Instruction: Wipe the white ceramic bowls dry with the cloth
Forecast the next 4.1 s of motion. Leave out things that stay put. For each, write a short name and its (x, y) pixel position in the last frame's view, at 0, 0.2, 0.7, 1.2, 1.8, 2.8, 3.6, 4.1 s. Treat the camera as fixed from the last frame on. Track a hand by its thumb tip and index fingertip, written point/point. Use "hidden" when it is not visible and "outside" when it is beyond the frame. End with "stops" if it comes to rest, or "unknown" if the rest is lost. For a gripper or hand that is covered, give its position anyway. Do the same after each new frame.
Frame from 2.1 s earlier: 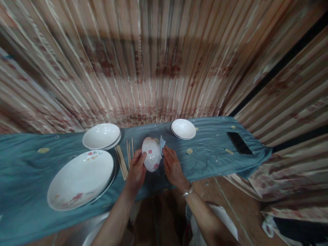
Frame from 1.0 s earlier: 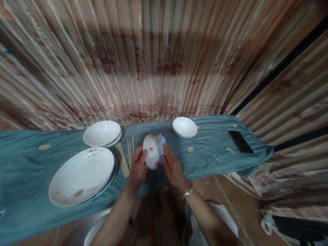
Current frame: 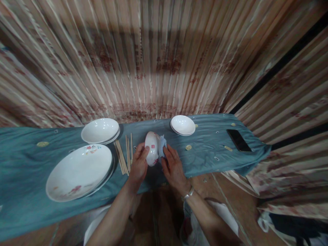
red-rimmed white floral bowl: (152, 148) (154, 149) (156, 150) (156, 149) (158, 152) (158, 152) (158, 147) (157, 149)
light blue cloth: (162, 145) (162, 143) (167, 152) (165, 168) (162, 142) hidden (163, 170) hidden
left hand: (151, 147)/(150, 146) (154, 148)/(154, 146) (153, 149)/(153, 147) (152, 147)/(152, 146) (163, 152)/(162, 151) (153, 152)/(154, 150) (156, 151)/(158, 150) (164, 159)/(170, 157)
right hand: (163, 159)/(160, 147) (163, 156)/(161, 143) (168, 145)/(163, 148) (167, 157)/(167, 165) (164, 156)/(161, 143) unknown

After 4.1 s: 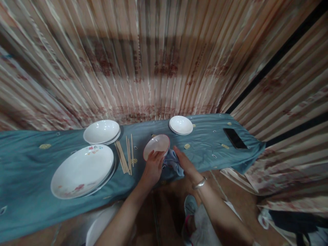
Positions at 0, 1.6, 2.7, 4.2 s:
red-rimmed white floral bowl: (156, 148) (162, 147) (166, 151) (166, 150)
light blue cloth: hidden (182, 159) (161, 156) (161, 155)
left hand: (164, 157)/(169, 155) (152, 151)/(155, 151) (160, 156)/(159, 152) (160, 155)/(157, 148)

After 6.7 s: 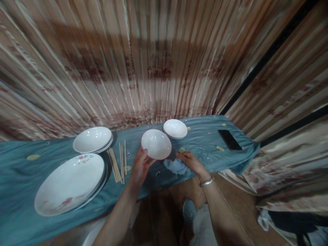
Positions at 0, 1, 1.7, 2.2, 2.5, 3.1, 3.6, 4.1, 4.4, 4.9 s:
red-rimmed white floral bowl: (156, 145) (174, 127) stops
light blue cloth: (175, 165) (179, 145) (181, 143) (180, 144) (180, 144) (164, 153) (144, 167) (115, 150) (114, 151) (113, 149)
left hand: (147, 149)/(148, 145) (165, 132)/(163, 127) (167, 130)/(167, 127) (167, 129)/(166, 125) (167, 129)/(165, 125) (154, 145)/(148, 138) (116, 147)/(107, 139) (68, 151)/(65, 147) (70, 150)/(68, 146) (67, 148)/(65, 145)
right hand: (176, 153)/(181, 162) (184, 133)/(186, 141) (185, 131)/(188, 141) (183, 132)/(185, 142) (183, 132)/(185, 142) (163, 140)/(164, 148) (138, 156)/(136, 155) (110, 141)/(112, 139) (110, 142)/(109, 143) (111, 137)/(109, 137)

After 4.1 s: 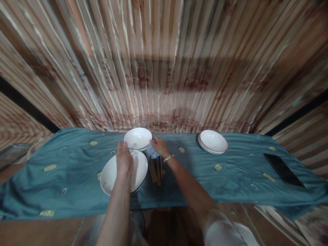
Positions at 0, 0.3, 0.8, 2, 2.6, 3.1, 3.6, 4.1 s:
light blue cloth: (153, 150) (152, 150) (154, 148) (193, 184) (208, 165) (189, 159) (185, 166) (183, 158)
white ceramic bowl: (138, 138) (138, 138) (141, 134) (187, 159) stops
left hand: (126, 143)/(121, 139) (127, 142)/(125, 139) (130, 140)/(127, 138) (185, 167)/(175, 155) (183, 164)/(173, 154) stops
right hand: (150, 140)/(151, 139) (150, 141)/(148, 142) (155, 137)/(152, 137) (197, 170)/(192, 169) (214, 158)/(209, 155) (196, 165)/(189, 156) (188, 173)/(181, 172) (184, 160)/(180, 151)

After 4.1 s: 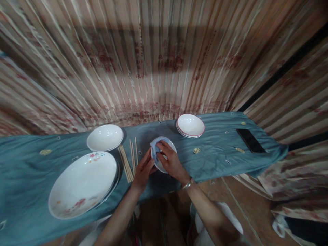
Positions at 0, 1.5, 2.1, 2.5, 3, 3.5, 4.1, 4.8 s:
light blue cloth: (156, 152) (158, 150) (166, 155) (165, 169) (158, 148) (163, 147) (171, 149) (158, 167)
right hand: (158, 154)/(153, 144) (160, 159)/(151, 153) (168, 158)/(166, 161) (162, 165)/(156, 164) (159, 155)/(153, 146) (168, 149)/(165, 137) (174, 157)/(170, 149) (159, 163)/(154, 162)

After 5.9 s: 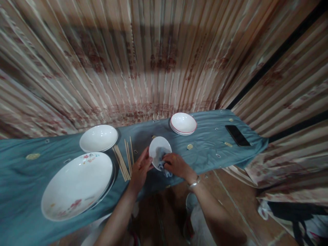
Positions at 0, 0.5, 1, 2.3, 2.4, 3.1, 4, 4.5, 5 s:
light blue cloth: (163, 161) (156, 158) (159, 149) (159, 141) (160, 142) (169, 153) (156, 156) (159, 154) (158, 172)
right hand: (165, 164)/(162, 168) (156, 159)/(148, 155) (161, 155)/(157, 149) (159, 151)/(155, 141) (161, 151)/(157, 141) (170, 162)/(168, 166) (156, 160)/(149, 152) (162, 160)/(157, 158) (155, 168)/(153, 165)

